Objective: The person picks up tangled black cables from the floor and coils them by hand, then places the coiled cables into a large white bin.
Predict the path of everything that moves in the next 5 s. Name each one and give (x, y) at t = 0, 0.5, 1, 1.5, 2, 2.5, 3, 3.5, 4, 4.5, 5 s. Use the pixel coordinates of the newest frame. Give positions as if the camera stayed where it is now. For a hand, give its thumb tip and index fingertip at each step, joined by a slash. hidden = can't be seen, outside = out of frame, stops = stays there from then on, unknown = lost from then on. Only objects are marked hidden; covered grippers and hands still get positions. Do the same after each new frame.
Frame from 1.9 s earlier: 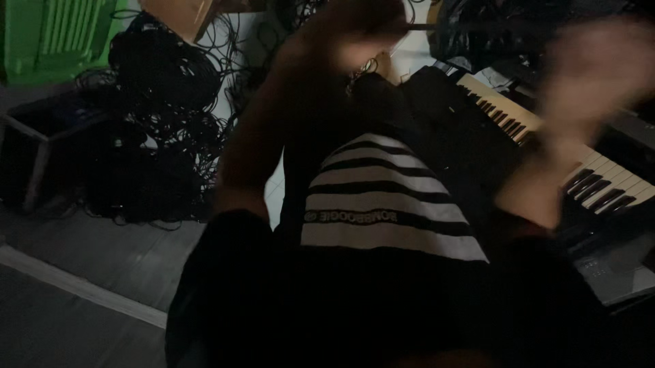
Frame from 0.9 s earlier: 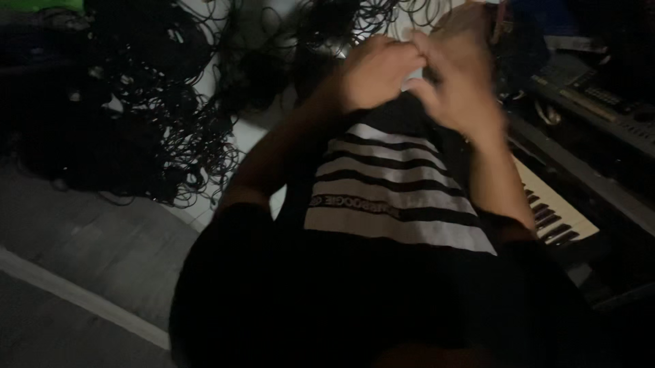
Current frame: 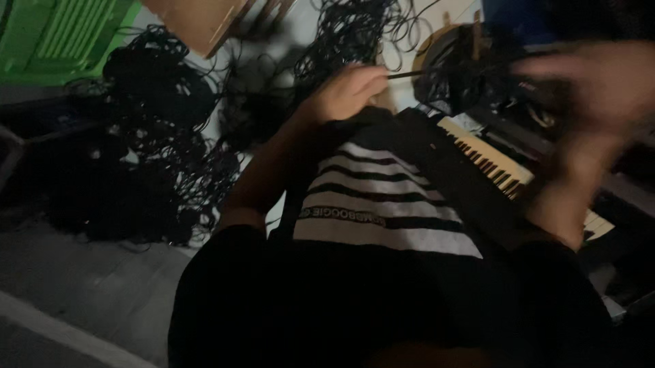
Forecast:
black cable: (399, 76) (424, 109) (361, 88) (360, 91) (360, 77) (344, 97) (353, 91) (350, 93) (317, 109) (318, 114) (335, 113)
left hand: (385, 89)/(381, 100) (404, 112)/(404, 108) (364, 102)/(360, 107) (364, 103)/(368, 75) (348, 79)/(349, 88) (341, 92)/(338, 88) (349, 104)/(343, 69) (341, 92)/(337, 80) (291, 105)/(291, 85) (305, 101)/(300, 84) (324, 93)/(321, 65)
right hand: (508, 69)/(524, 54) (414, 115)/(424, 104) (460, 60)/(498, 15) (394, 72)/(385, 71) (530, 41)/(562, 7) (340, 102)/(353, 87) (369, 92)/(374, 94) (421, 84)/(424, 87) (359, 111)/(359, 103) (332, 110)/(344, 108) (346, 100)/(364, 63)

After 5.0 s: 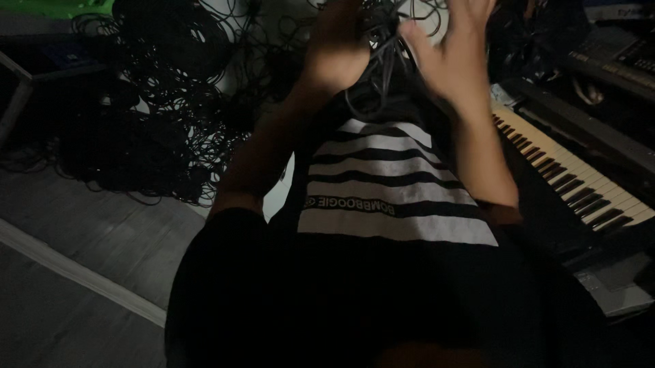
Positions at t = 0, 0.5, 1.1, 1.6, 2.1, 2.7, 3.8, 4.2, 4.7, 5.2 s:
black cable: (381, 51) (388, 22) (405, 25) (385, 17) (383, 10) (472, 4) outside outside (451, 1) outside
left hand: (368, 29)/outside (375, 33)/outside (377, 30)/(390, 5) (351, 1)/outside (249, 4)/outside outside outside (452, 4)/outside outside/(423, 7) outside
right hand: (398, 33)/outside (388, 50)/outside unknown

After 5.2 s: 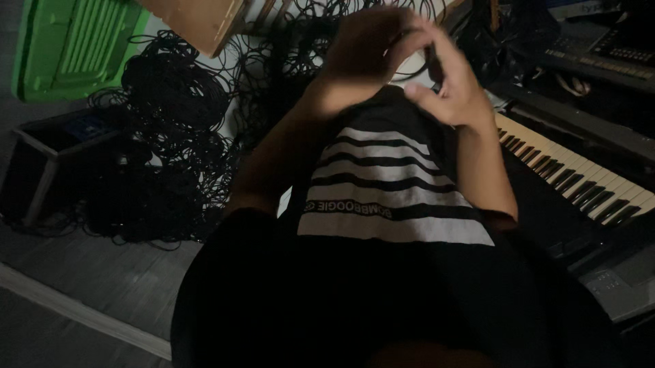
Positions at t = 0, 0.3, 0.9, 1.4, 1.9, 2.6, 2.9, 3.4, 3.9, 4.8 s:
black cable: (409, 43) (367, 28) (360, 38) (393, 67) (384, 73) (393, 27) (414, 82) (398, 65) (367, 42) (366, 56)
left hand: (416, 39)/(411, 37) (365, 32)/(358, 35) (357, 53)/(362, 49) (401, 91)/(393, 104) (382, 100)/(392, 85) (406, 38)/(405, 48) (416, 102)/(407, 90) (408, 76)/(387, 92) (402, 49)/(375, 39) (379, 67)/(376, 73)
right hand: (417, 90)/(417, 55) outside (522, 6)/outside (444, 21)/(449, 23) (447, 46)/(455, 61) (382, 58)/(392, 72) (409, 46)/(415, 38) (409, 62)/(417, 62) (380, 85)/(382, 76) (392, 50)/(402, 28)

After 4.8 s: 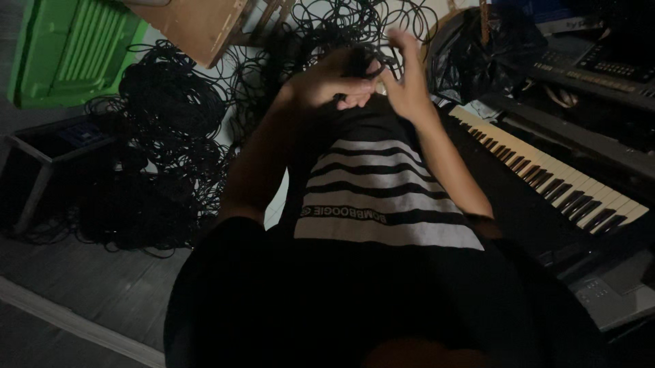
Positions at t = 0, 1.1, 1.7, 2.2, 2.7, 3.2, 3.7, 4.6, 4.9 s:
black cable: (360, 72) (380, 65) (376, 60) (383, 57) (383, 51) (385, 49) (388, 57) (387, 61) (437, 86)
left hand: (372, 83)/(369, 88) (380, 79)/(393, 82) (394, 67)/(400, 61) (376, 50)/(409, 30) (391, 65)/(396, 66) (395, 61)/(399, 58) (397, 57)/(405, 50) (384, 10)/(397, 37) (399, 74)/(398, 88)
right hand: (385, 66)/(395, 46) (419, 40)/(412, 39) (386, 95)/(379, 72) (379, 73)/(410, 31) (383, 60)/(396, 31) (391, 62)/(400, 36) (383, 62)/(396, 45) (386, 64)/(394, 50) (437, 63)/(446, 57)

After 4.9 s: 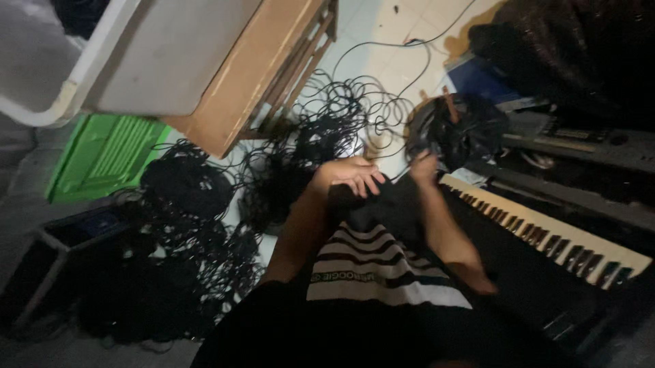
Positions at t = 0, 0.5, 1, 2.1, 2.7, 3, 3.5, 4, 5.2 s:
black cable: (418, 158) (412, 126) (418, 144) (423, 145) (410, 171) (389, 201) (361, 193) (398, 148) (406, 135)
left hand: (381, 151)/(383, 163) (373, 120)/(374, 121) (358, 157)/(365, 161) (344, 116)/(349, 119) (363, 127)/(368, 113) (370, 122)/(371, 112) (394, 156)/(414, 144) (373, 154)/(407, 153) (392, 156)/(389, 130)
right hand: (414, 141)/(420, 135) (423, 122)/(424, 110) (428, 140)/(423, 130) (442, 134)/(432, 128) (416, 157)/(407, 143) (384, 194)/(369, 188) (363, 173)/(362, 157) (399, 145)/(420, 128) unknown

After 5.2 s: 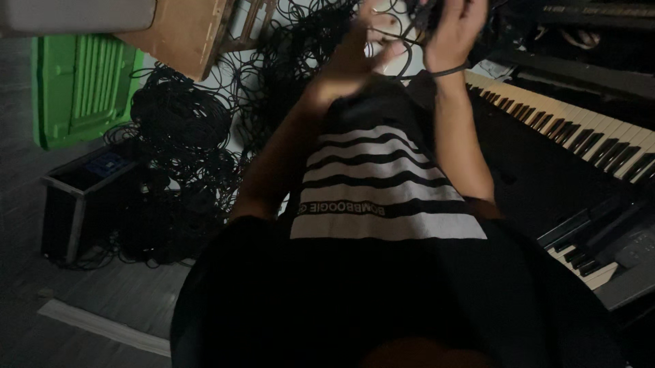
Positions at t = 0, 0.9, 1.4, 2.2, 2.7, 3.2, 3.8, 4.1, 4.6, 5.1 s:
black cable: (422, 20) (382, 39) (358, 85) (395, 31) outside (497, 4) (430, 15) (403, 14) (384, 85) (375, 86)
left hand: (404, 53)/(398, 16) (367, 46)/(374, 40) (350, 73)/(366, 69) (364, 35)/(374, 4) (322, 64)/(337, 60) (346, 45)/(358, 38) (398, 84)/(396, 77) (397, 78)/(393, 74) (394, 69)/(386, 48) (389, 71)/(386, 67)

